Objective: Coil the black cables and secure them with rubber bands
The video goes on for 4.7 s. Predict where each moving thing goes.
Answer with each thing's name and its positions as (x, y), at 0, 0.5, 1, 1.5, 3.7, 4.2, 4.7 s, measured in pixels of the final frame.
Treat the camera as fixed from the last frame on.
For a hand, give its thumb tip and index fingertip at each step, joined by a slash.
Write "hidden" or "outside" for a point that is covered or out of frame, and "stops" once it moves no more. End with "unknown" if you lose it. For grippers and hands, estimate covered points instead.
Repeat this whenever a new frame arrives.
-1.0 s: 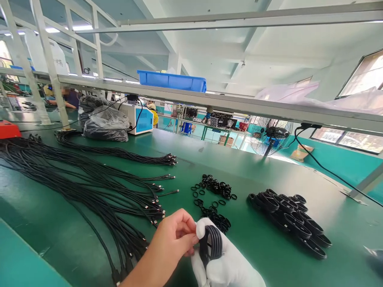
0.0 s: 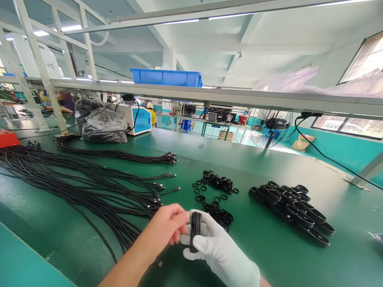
black cable: (195, 232) (195, 232) (192, 240) (191, 237) hidden hidden hidden
black cable: hidden hidden hidden hidden hidden (118, 190) (122, 182)
left hand: (194, 213)/(191, 222) (198, 234)/(191, 238) (180, 231)/(193, 228) (178, 222)/(189, 222) (189, 228)/(192, 232) (133, 189)/(132, 183) (113, 185)/(127, 178)
right hand: (194, 241)/(190, 215) (186, 255)/(187, 233) (188, 273)/(181, 235) (194, 240)/(182, 225) (261, 179)/(262, 171) unknown

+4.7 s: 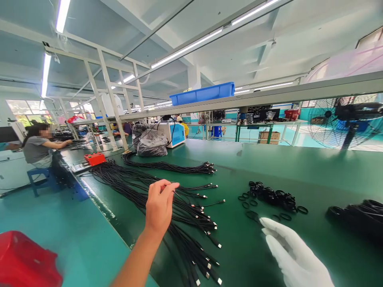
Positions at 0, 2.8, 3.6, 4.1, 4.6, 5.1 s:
black cable: (178, 189) (311, 249) (297, 270) (297, 250) (293, 263) (280, 271)
right hand: (264, 231)/(261, 220) (332, 205)/(322, 210) (318, 271)/(274, 245) (295, 239)/(273, 230) (318, 260)/(280, 238) (274, 268)/(253, 262)

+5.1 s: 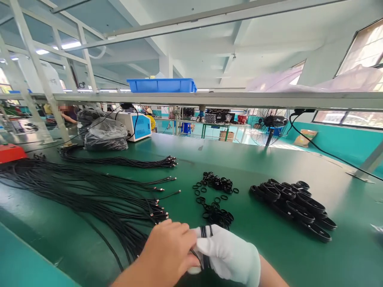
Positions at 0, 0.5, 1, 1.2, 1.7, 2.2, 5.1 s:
black cable: (205, 246) (202, 242) (205, 229) (196, 253) (197, 254) (203, 253) (194, 251)
left hand: (192, 252)/(190, 254) (181, 231)/(185, 242) (191, 246)/(191, 254) (190, 259)/(183, 242) (182, 227)/(192, 236) (199, 242)/(195, 238) (180, 244)/(196, 241)
right hand: (197, 245)/(185, 245) (206, 233)/(189, 221) (195, 221)/(190, 213) (190, 241)/(183, 251) (187, 245)/(177, 259) (203, 265)/(193, 279) unknown

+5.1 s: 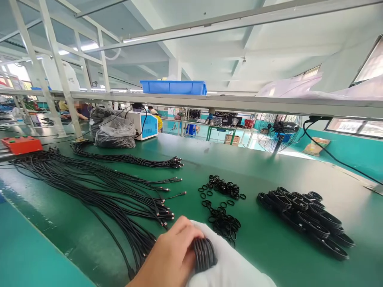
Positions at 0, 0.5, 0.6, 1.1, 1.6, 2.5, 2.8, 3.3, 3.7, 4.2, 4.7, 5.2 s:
black cable: (204, 254) (204, 257) (206, 258) (204, 252) (208, 246) (207, 258) (214, 249) (219, 244) (219, 243) (242, 224) (231, 219) (218, 231)
black rubber band: hidden hidden hidden hidden hidden hidden hidden hidden hidden hidden (217, 224) (208, 232)
left hand: (190, 245)/(206, 245) (196, 243)/(200, 241) (196, 242)/(202, 241) (192, 241)/(202, 244) (192, 239)/(201, 236) (194, 244)/(200, 240) (192, 228)/(202, 229) (205, 230)/(212, 236) (206, 232)/(212, 238) (206, 212)/(207, 213) (214, 220)/(211, 226) (207, 233)/(201, 237)

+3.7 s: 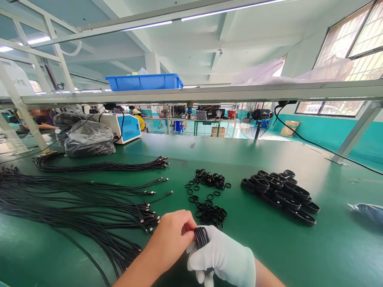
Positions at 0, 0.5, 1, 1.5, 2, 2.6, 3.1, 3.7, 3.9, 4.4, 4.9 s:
black cable: (202, 242) (224, 217) (214, 213) (201, 229) (195, 241) (199, 232) (205, 255) (204, 238) (200, 239) (192, 247) (187, 242)
black rubber band: hidden hidden (200, 221) (191, 232) (195, 261) (188, 239) (199, 276) (194, 235) hidden hidden hidden
left hand: (189, 233)/(195, 237) (191, 211)/(192, 211) (197, 219)/(195, 225) (190, 234)/(184, 240) (193, 263)/(199, 227) (180, 232)/(185, 240) (184, 264)/outside (194, 233)/(190, 226) (184, 237)/(198, 216) (179, 230)/(196, 229) (183, 222)/(186, 221)
right hand: (193, 268)/(194, 259) (216, 203)/(213, 206) (202, 221)/(203, 212) (199, 239)/(200, 229) (183, 267)/(193, 212) (191, 257)/(187, 235) (203, 286)/(191, 239) (203, 269)/(192, 231) (194, 276)/(182, 241) (196, 229)/(176, 258) (190, 228)/(175, 235)

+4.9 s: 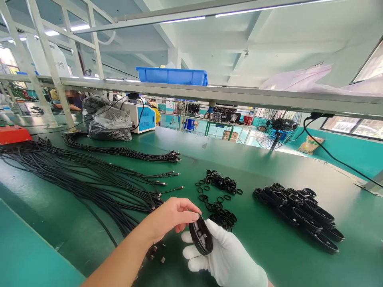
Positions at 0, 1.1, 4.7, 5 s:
black cable: hidden hidden (142, 188) (180, 206)
left hand: (198, 215)/(200, 215) (192, 225)/(197, 223) (134, 186)/(144, 183) (159, 189)/(170, 186)
right hand: (206, 222)/(188, 226) (196, 252)/(192, 231) (203, 216)/(196, 210) (198, 239)/(171, 256)

